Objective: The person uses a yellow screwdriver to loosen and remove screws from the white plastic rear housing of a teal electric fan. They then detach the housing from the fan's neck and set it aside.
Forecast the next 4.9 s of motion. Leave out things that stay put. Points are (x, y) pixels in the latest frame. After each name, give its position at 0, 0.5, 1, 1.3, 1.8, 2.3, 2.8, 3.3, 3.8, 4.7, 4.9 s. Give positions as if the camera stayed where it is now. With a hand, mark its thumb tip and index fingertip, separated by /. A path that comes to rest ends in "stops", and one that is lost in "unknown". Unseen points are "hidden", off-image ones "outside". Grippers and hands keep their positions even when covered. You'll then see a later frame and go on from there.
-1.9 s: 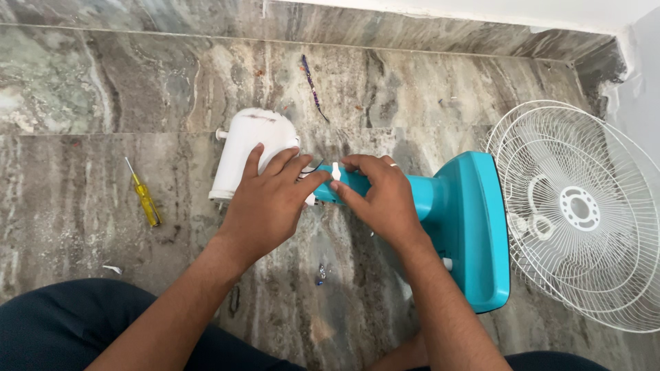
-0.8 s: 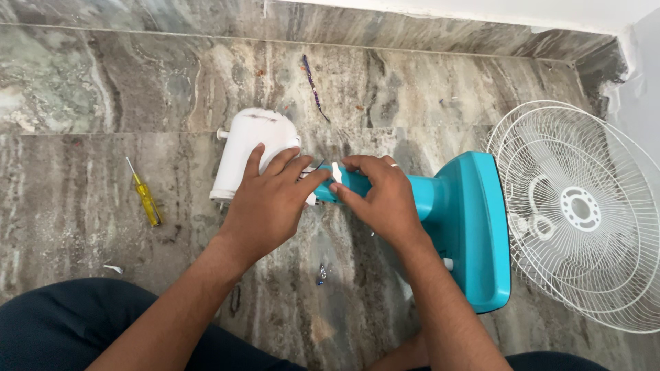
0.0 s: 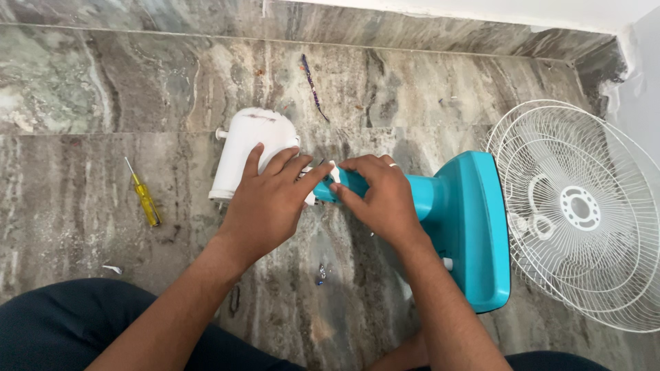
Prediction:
right hand: (335, 189)/(344, 167) (342, 172)/(345, 164) (334, 191)/(337, 164) (338, 189)/(336, 163) (344, 182)/(339, 169) (338, 192)/(345, 173) (344, 180)/(349, 167) (339, 191)/(344, 171) (341, 184)/(347, 167) (335, 193)/(345, 166) (335, 191)/(340, 163)

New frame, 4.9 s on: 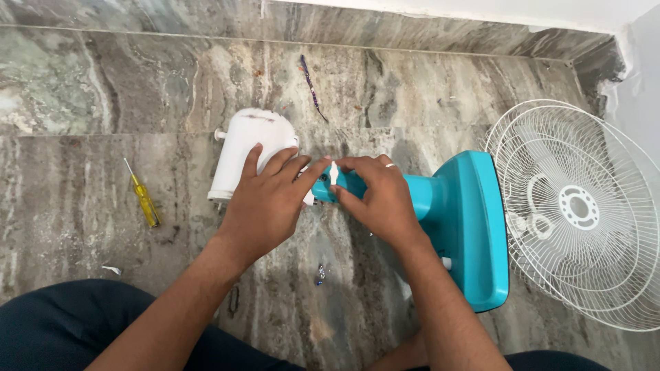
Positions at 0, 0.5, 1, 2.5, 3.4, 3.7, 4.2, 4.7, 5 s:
left hand: (303, 201)/(324, 162) (304, 201)/(321, 172) (304, 201)/(321, 168) (314, 193)/(318, 180) (314, 191)/(321, 177) (314, 193)/(323, 179) (312, 195)/(323, 167) (312, 195)/(322, 168) (313, 200)/(323, 161)
right hand: (334, 191)/(338, 164) (342, 179)/(346, 165) (340, 183)/(342, 169) (344, 180)/(339, 167) (327, 186)/(348, 168) (327, 191)/(341, 167) (344, 179)/(351, 147) (335, 198)/(345, 147) (339, 189)/(346, 147)

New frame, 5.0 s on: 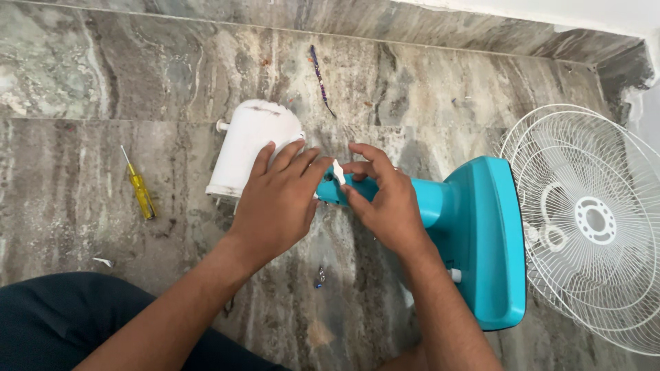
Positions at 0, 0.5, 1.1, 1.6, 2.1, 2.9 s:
white plastic wing bolt: (338, 173) (338, 174) (346, 167) (354, 156) (556, 214) (562, 245)
left hand: (314, 200)/(328, 159) (313, 197)/(328, 174) (316, 200)/(329, 159) (341, 186)/(344, 137) (556, 222)/(566, 202) (558, 254)/(561, 229)
right hand: (343, 189)/(353, 145) (345, 181)/(355, 141) (353, 174)/(352, 154) (359, 165)/(359, 147) (557, 220)/(561, 203) (585, 258)/(585, 242)

